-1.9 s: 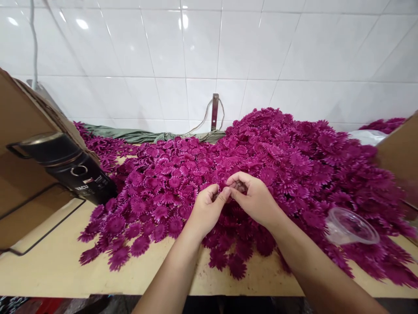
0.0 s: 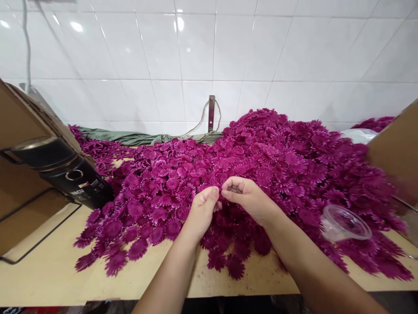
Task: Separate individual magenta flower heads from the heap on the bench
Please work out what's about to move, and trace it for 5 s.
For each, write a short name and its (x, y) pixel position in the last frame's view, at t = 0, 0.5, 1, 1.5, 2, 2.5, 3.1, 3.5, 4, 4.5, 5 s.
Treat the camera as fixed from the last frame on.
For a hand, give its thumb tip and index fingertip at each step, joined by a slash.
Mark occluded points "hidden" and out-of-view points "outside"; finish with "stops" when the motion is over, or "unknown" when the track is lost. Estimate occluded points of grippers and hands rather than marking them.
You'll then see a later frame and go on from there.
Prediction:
magenta flower head: (219, 190) (216, 189) (215, 187) (211, 185) hidden hidden hidden hidden hidden hidden hidden
magenta flower head: hidden hidden hidden (240, 169) (231, 178) (228, 184) (233, 181) (208, 182) (223, 184) (228, 186) hidden
left hand: (221, 187)/(217, 205) (225, 191)/(222, 192) (223, 188)/(215, 204) (218, 191)/(217, 194) (218, 190)/(213, 183) (224, 182)/(225, 185) (237, 176)/(224, 189) (220, 180)/(210, 186) (228, 183)/(215, 194) (236, 189)/(216, 199) (220, 186)/(222, 177)
right hand: (216, 195)/(222, 193) (242, 169)/(242, 166) (219, 195)/(219, 188) (234, 171)/(242, 171) (229, 184)/(229, 186) (230, 191)/(231, 194) (232, 188)/(233, 190) (256, 165)/(258, 167) (225, 190)/(223, 186) (233, 185)/(237, 185) (242, 181)/(247, 180)

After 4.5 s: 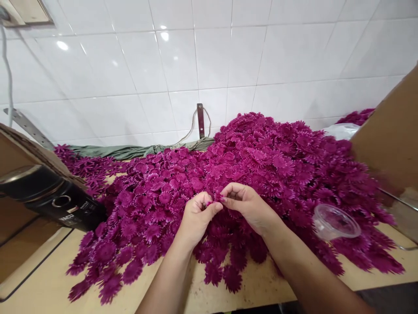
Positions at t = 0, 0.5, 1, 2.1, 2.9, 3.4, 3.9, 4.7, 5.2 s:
left hand: (223, 202)/(205, 212) (210, 197)/(212, 187) (228, 199)/(229, 195) (238, 227)/(237, 208) (237, 235)/(237, 218) unknown
right hand: (220, 198)/(225, 196) (228, 193)/(235, 190) (227, 191)/(232, 193) (237, 222)/(235, 205) (256, 132)/(256, 132) (251, 119)/(254, 115) (250, 114)/(265, 101) (227, 219)/(212, 188) (220, 189)/(213, 186)

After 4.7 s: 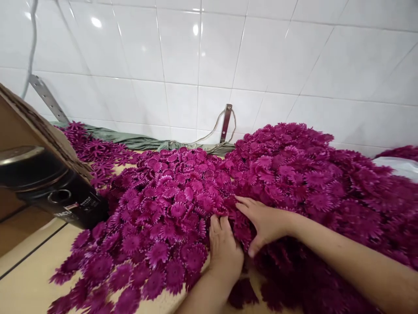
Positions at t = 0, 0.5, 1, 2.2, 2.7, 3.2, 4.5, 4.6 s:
handful of magenta flower heads: hidden (240, 204) (247, 187) (315, 122) hidden hidden hidden hidden
left hand: (231, 239)/(228, 217) (241, 240)/(239, 215) (243, 239)/(238, 213) (243, 227)/(249, 231) (261, 251)/(256, 235) (265, 253)/(260, 226) (234, 235)/(236, 233) (238, 238)/(240, 235)
right hand: (251, 255)/(232, 206) (242, 210)/(234, 205) (240, 187)/(236, 184) (292, 128)/(292, 131) (290, 166)/(291, 158) (297, 148)/(318, 135) (263, 259)/(259, 229) (262, 257)/(257, 231)

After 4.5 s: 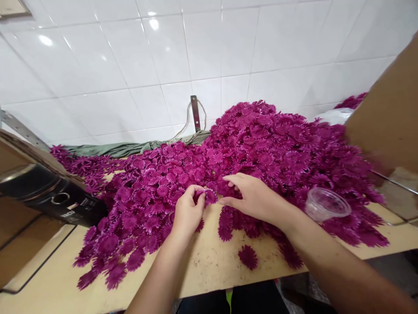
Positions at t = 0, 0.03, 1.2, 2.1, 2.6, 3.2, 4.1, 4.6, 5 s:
magenta flower head: hidden hidden hidden (223, 202) (219, 204) (228, 197) (242, 199) (243, 195) (226, 188)
left hand: (203, 194)/(205, 193) (206, 195)/(208, 193) (209, 175)/(214, 176) (227, 201)/(225, 205) (223, 205)/(221, 205) (228, 196)/(230, 202) (243, 201)/(244, 196) (242, 194)/(240, 194) (226, 180)/(225, 179)
right hand: (221, 201)/(219, 185) (221, 200)/(218, 187) (235, 199)/(237, 208) (296, 241)/(308, 218) (241, 213)/(246, 198) (252, 190)/(260, 193) (243, 193)/(248, 204) (242, 202)/(246, 205) (261, 203)/(262, 200)

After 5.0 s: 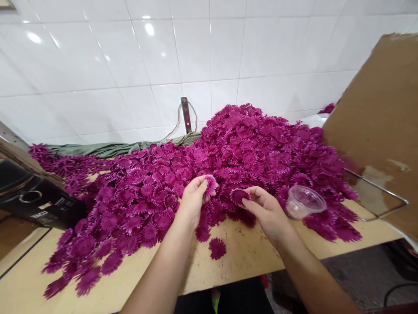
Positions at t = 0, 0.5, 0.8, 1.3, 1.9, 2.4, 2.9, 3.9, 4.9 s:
magenta flower head: (209, 186) (215, 199) (217, 196) (215, 191) (209, 190) (211, 185) (208, 198) (205, 185) hidden
magenta flower head: (240, 196) (240, 198) (224, 202) (238, 198) (228, 183) (223, 187) (237, 168) (224, 184) hidden
left hand: (209, 177)/(209, 177) (218, 187)/(217, 198) (221, 183)/(218, 198) (220, 184)/(210, 202) (220, 192)/(217, 188) (214, 183)/(207, 203) (217, 197)/(213, 205) (211, 188)/(211, 174) (215, 182)/(212, 182)
right hand: (241, 199)/(243, 197) (239, 195)/(237, 193) (220, 206)/(217, 204) (233, 192)/(233, 191) (225, 181)/(227, 191) (214, 189)/(213, 189) (233, 167)/(239, 170) (225, 183)/(227, 182) (228, 180)/(228, 179)

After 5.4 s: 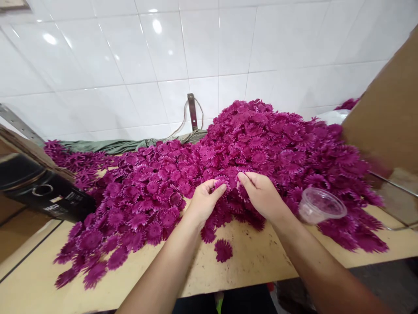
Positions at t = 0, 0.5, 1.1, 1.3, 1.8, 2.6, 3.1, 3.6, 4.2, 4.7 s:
left hand: (232, 185)/(228, 186) (236, 168)/(227, 191) (223, 171)/(223, 163) (242, 175)/(242, 167) (227, 166)/(224, 160) (235, 172)/(230, 161) (215, 163)/(213, 161) (233, 175)/(230, 183) (240, 184)/(236, 186) (235, 183)/(227, 191)
right hand: (238, 173)/(249, 188) (231, 182)/(230, 185) (243, 171)/(241, 172) (240, 166)/(246, 178) (239, 170)/(248, 182) (245, 166)/(249, 181) (236, 180)/(242, 192) (229, 184)/(233, 189) (239, 175)/(238, 188) (230, 176)/(229, 180)

